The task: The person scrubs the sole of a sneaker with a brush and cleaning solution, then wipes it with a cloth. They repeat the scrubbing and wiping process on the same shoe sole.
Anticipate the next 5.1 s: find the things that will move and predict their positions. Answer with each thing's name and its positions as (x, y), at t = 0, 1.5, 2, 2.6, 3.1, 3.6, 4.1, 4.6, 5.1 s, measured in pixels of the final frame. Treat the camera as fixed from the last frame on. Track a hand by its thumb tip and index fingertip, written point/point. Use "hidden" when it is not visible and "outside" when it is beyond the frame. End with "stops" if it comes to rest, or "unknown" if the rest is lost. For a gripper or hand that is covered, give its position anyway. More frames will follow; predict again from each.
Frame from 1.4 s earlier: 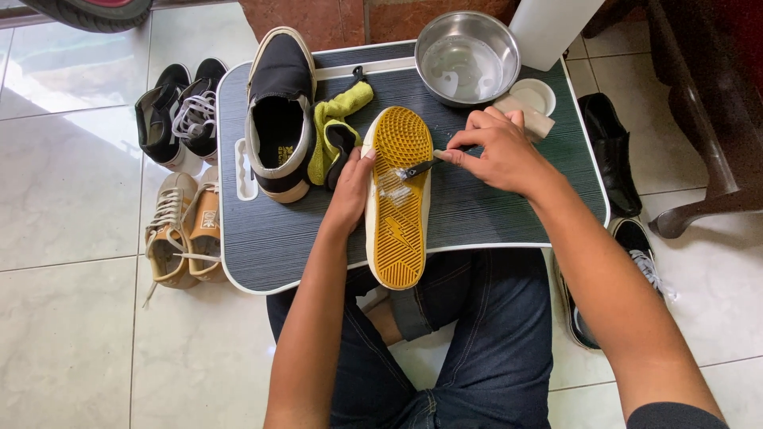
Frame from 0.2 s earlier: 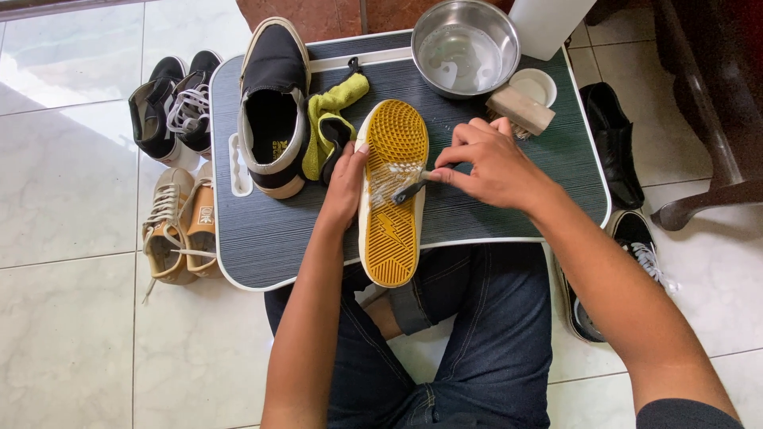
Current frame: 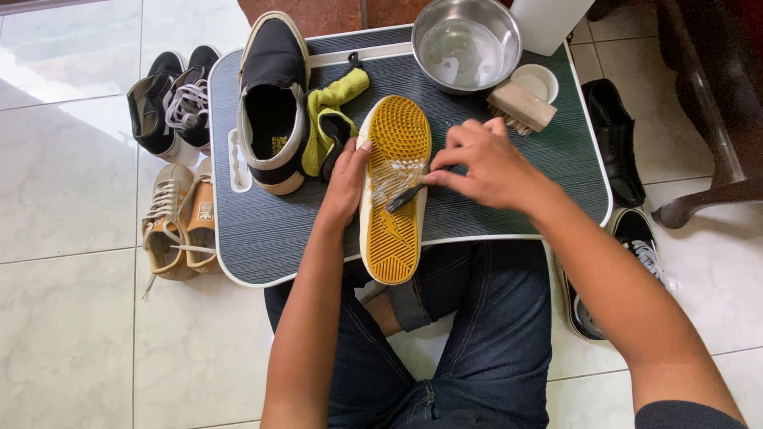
long thin black brush: (436, 179) (450, 144) (451, 149) (420, 170) (426, 165) (444, 141) (453, 147) (442, 174) (428, 196)
right hand: (428, 179)/(438, 175) (445, 142)/(458, 146) (441, 149)/(450, 153) (413, 166)/(424, 168) (416, 164)/(427, 167) (436, 137)/(451, 141) (443, 148)/(457, 148) (435, 175)/(445, 173) (413, 194)/(424, 191)

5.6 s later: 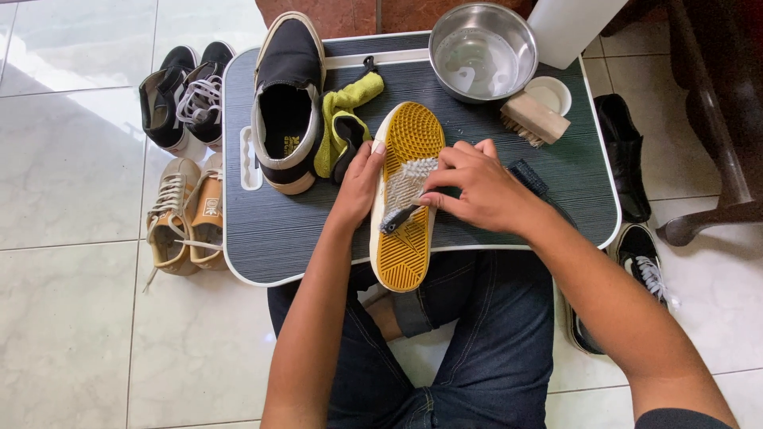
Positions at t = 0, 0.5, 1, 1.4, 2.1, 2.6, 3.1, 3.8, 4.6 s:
long thin black brush: (430, 199) (438, 178) (454, 166) (452, 184) (434, 219) (423, 231) (433, 207) (445, 214) (429, 231)
right hand: (418, 201)/(429, 195) (428, 175)/(441, 174) (444, 167)/(456, 163) (448, 185)/(458, 180) (425, 220)/(435, 216) (414, 229)/(425, 223) (425, 207)/(437, 203) (437, 214)/(448, 210) (422, 231)/(434, 228)

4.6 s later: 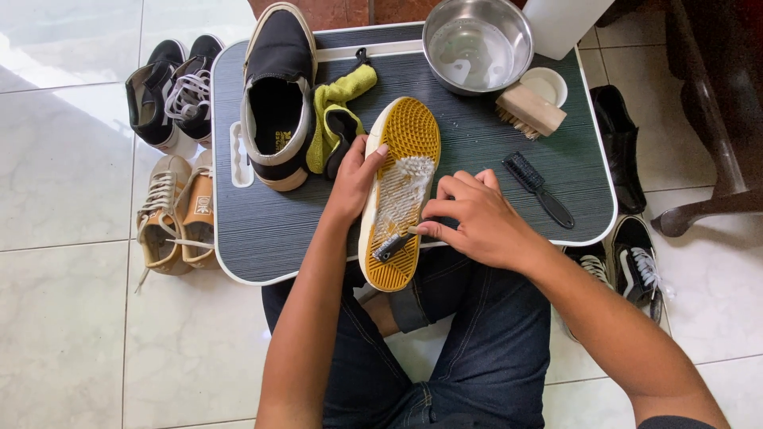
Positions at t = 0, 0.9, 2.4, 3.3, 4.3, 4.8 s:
long thin black brush: (424, 226) (412, 232) (439, 198) (441, 200) (472, 180) (490, 157)
right hand: (417, 227)/(429, 223) (403, 233)/(416, 229) (434, 197)/(446, 194) (436, 201)/(446, 198) (463, 179)/(475, 180) (497, 169)/(495, 151)

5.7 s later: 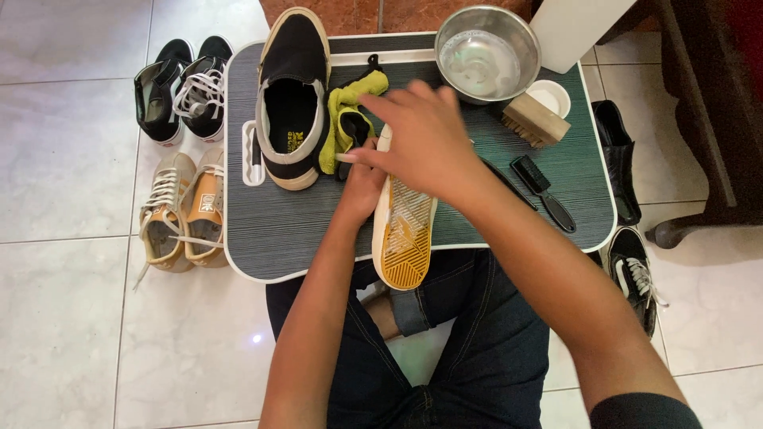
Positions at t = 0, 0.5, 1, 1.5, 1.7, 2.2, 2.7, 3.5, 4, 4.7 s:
yellow-green cloth with black trim: (347, 118) (345, 115) (449, 86) (422, 137) (421, 139) (428, 138) (408, 207) (424, 162) (404, 245) (427, 183)
left hand: (392, 147)/(388, 160) (395, 147)/(397, 136) (398, 160)/(390, 158) (385, 139)/(392, 155) (386, 137)/(394, 156) (389, 139)/(393, 158) (387, 139)/(392, 156) stops
right hand: (349, 155)/(362, 100) (358, 82)/(367, 72) (524, 4)/outside (397, 164)/(425, 99) (404, 151)/(425, 108) (413, 150)/(422, 123) (398, 236)/(393, 204) (412, 181)/(418, 156) (394, 273)/(383, 250) (418, 203)/(418, 174)

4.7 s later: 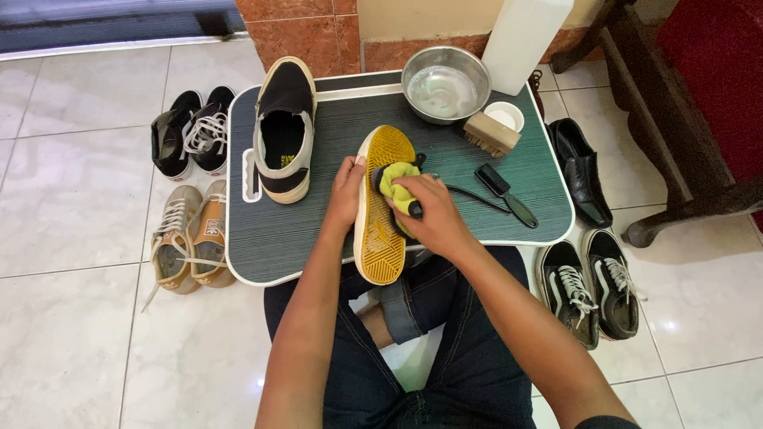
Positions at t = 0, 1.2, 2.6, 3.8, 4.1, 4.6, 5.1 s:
yellow-green cloth with black trim: (399, 188) (390, 224) (389, 181) (396, 189) (411, 192) (412, 201) (399, 205)
right hand: (395, 206)/(392, 181) (387, 246)/(377, 220) (386, 203)/(384, 178) (400, 218)/(379, 186) (409, 217)/(392, 185) (410, 222)/(392, 190) (394, 225)/(386, 205)

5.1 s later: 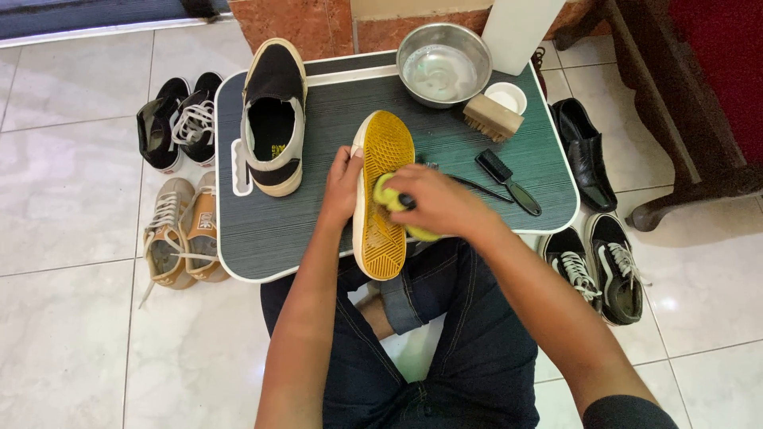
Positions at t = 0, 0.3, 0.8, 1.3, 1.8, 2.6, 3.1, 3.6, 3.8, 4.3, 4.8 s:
yellow-green cloth with black trim: (396, 199) (405, 194) (396, 201) (385, 237) (398, 226) (388, 239) (400, 218) (372, 246) (397, 215) (418, 188) (407, 196)
right hand: (391, 220)/(382, 199) (393, 210)/(389, 193) (386, 221)/(382, 200) (379, 247)/(371, 230) (390, 238)/(390, 223) (385, 262)/(386, 244) (387, 235)/(392, 220) (365, 260)/(372, 240) (380, 227)/(388, 213) (399, 203)/(408, 187) (394, 214)/(399, 195)

